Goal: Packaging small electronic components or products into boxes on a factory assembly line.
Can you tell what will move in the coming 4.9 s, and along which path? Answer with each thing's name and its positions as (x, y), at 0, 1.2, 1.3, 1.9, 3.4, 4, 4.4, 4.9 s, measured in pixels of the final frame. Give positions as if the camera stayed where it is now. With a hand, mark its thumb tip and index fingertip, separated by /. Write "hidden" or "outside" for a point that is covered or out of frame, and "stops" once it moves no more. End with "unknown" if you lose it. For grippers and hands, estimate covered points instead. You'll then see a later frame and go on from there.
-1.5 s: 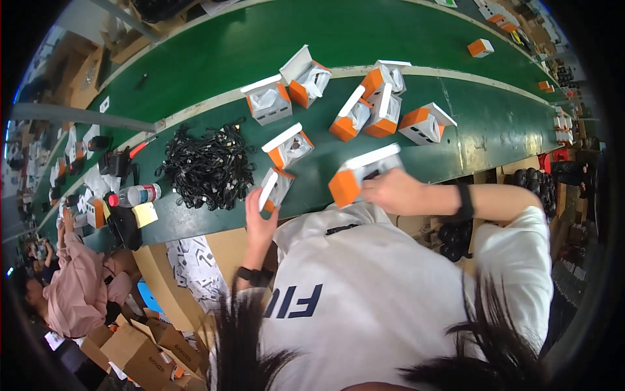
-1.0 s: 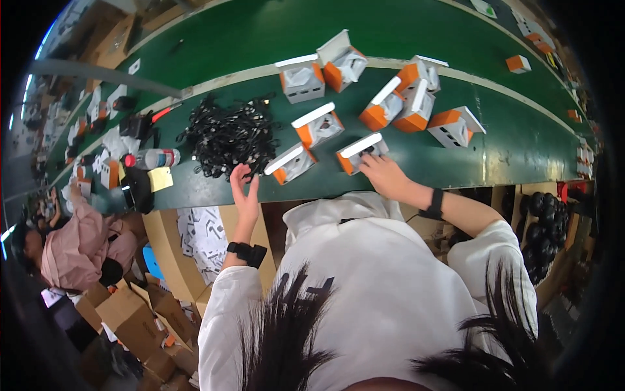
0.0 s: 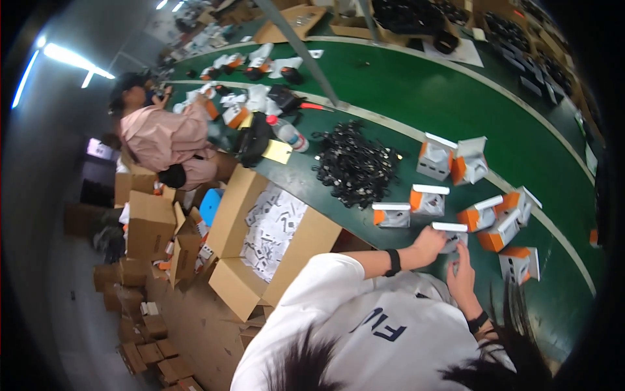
orange and white product box: (449, 238) (443, 225) (445, 226) (451, 238) (449, 237) (445, 237) (444, 225) (445, 226)
left hand: (434, 249)/(441, 239) (437, 230)/(436, 228) (440, 234)/(440, 232) (444, 255)/(451, 244) (381, 239)/(379, 235) (429, 253)/(439, 236) (434, 247)/(436, 242) (425, 254)/(433, 243)
right hand: (451, 266)/(460, 243) (447, 256)/(443, 236) (448, 258)/(445, 238) (432, 231)/(425, 214) (425, 264)/(426, 249) (446, 259)/(451, 249) (443, 248)/(447, 240) (435, 246)/(434, 239)

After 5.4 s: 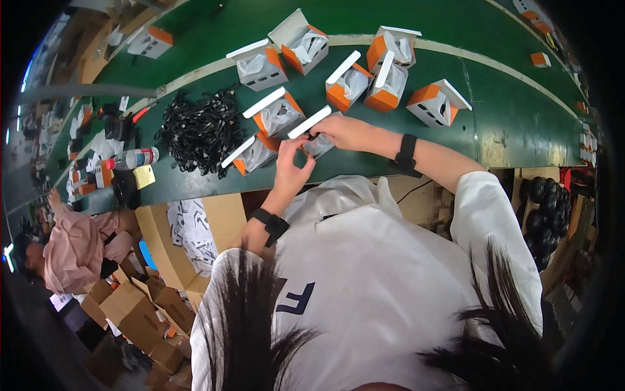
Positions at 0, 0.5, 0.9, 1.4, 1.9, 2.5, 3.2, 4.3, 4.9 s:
orange and white product box: (314, 135) (316, 131) (315, 135) (320, 137) (320, 138) (319, 138) outside outside outside
bundled black USB cable: (211, 14) (211, 14) (211, 14) (211, 14) (211, 14) (211, 14) (211, 14) (296, 9) (349, 12)
left hand: (309, 156)/(306, 141) (319, 152)/(319, 136) (307, 138)/(302, 125) (315, 154)/(319, 143) (317, 158)/(320, 148) (318, 162)/(320, 150) (336, 182)/(335, 163) (286, 187)/(284, 176) (268, 224)/(268, 226)
right hand: (327, 135)/(313, 134) (344, 138)/(338, 127) (339, 147)/(331, 137) (338, 142)/(328, 131) (342, 144)/(334, 139) (342, 149)/(333, 138) (444, 3)/outside (293, 1)/outside outside/(291, 2)

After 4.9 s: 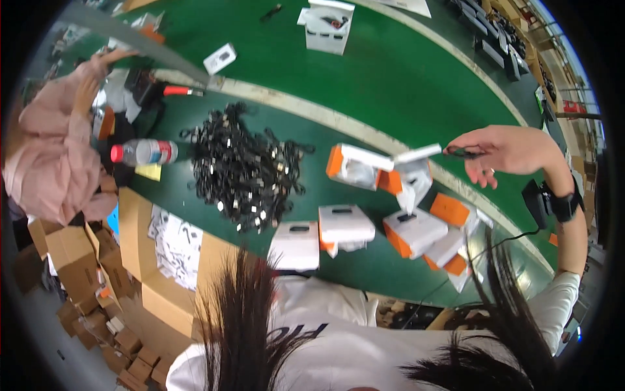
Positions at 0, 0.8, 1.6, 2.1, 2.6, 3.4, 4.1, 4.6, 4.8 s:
bundled black USB cable: (461, 152) (237, 214) hidden hidden hidden hidden hidden hidden hidden
white instruction leaflet: (305, 17) (305, 17) (305, 17) (305, 17) (305, 17) (358, 27) (371, 31) (284, 39) (202, 133)
left hand: (272, 300)/(272, 302) (218, 261)/(218, 257) (392, 273)/(403, 189) (463, 309)/(486, 267) (317, 344)/(343, 349) (322, 263)/(346, 238) (305, 249)/(316, 246) (274, 185)/(271, 152) (238, 145)/(254, 134)
right hand: (475, 165)/(456, 160) (367, 294)/(365, 259) (247, 78)/(284, 75) (181, 13)/(233, 12) (396, 29)/(396, 25) (361, 37)/(385, 38) (368, 42)/(385, 41) (295, 51)/(298, 59) (222, 136)/(232, 138)

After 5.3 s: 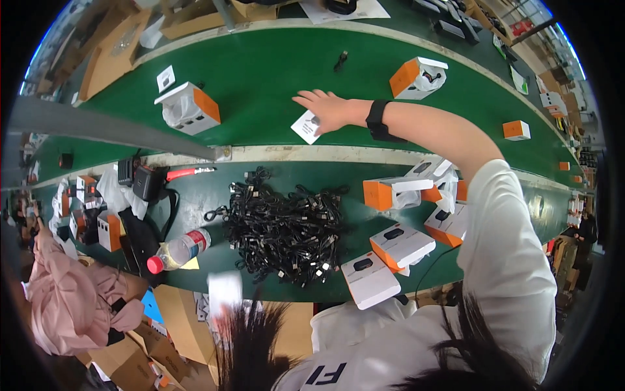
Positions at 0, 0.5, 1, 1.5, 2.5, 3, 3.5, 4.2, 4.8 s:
orange and white product box: (418, 78) (418, 78) (418, 78) (432, 87) (521, 168) hidden (560, 262) (504, 209) (514, 214)
white instruction leaflet: (308, 126) (325, 130) (291, 255) hidden hidden hidden hidden hidden hidden
right hand: (317, 133)/(298, 101) (338, 140)/(324, 121) (288, 247)/(263, 239) (450, 81)/(442, 56) (538, 175)/(534, 168) unknown

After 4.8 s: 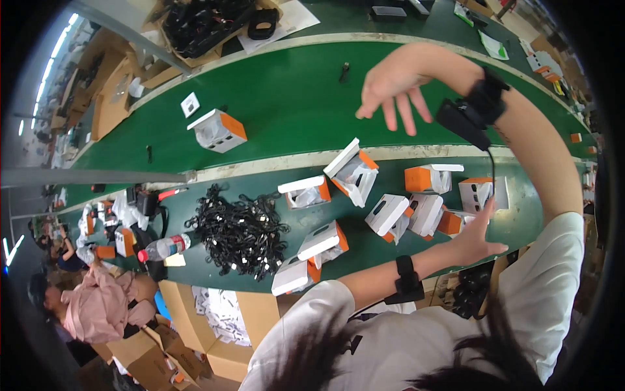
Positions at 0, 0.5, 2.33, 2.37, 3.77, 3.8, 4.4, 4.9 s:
orange and white product box: (389, 217) (389, 217) (389, 217) (389, 217) (384, 214) (384, 212) (380, 221) (374, 216)
bundled black USB cable: (344, 71) (355, 78) (442, 266) (435, 261) (397, 213) (397, 212) (386, 225) (381, 218)
left hand: (500, 250)/(491, 198) (388, 252)/(400, 236) (385, 250)/(383, 224) (386, 248)/(383, 223) (386, 218)/(380, 216) (386, 217)/(380, 216) (375, 243)/(372, 239) (373, 226)/(368, 223)
right hand: (367, 118)/(375, 110) (368, 85)/(358, 77) (443, 278)/(438, 262) (435, 272)/(432, 257) (400, 216)/(397, 209) (400, 215)/(397, 208) (387, 225)/(386, 221) (386, 220)/(385, 215)

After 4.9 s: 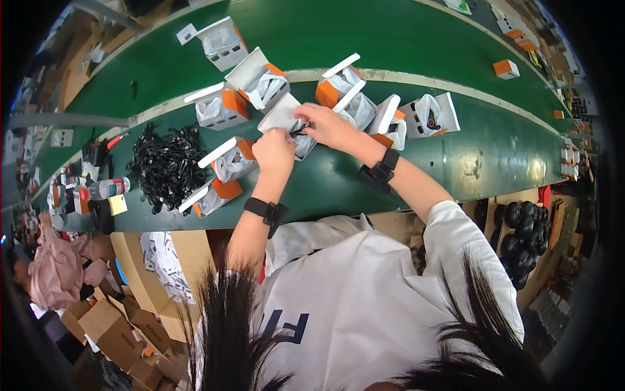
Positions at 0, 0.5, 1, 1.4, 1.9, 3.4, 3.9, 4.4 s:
orange and white product box: (291, 129) (288, 124) (295, 129) (298, 127) (305, 134) (299, 137) (291, 140) (436, 114)
left hand: (292, 141)/(286, 138) (298, 143)/(293, 141) (291, 150)/(278, 134) (297, 151)/(295, 136) (296, 152)/(295, 132) (298, 167)/(296, 144) (288, 171)/(285, 148) (292, 179)/(287, 151)
right hand: (304, 132)/(301, 125) (298, 124)/(297, 114) (322, 134)/(316, 113) (314, 147)/(314, 128) (318, 141)/(313, 132) (318, 157)/(314, 136) (282, 167)/(294, 138) (436, 138)/(454, 103)

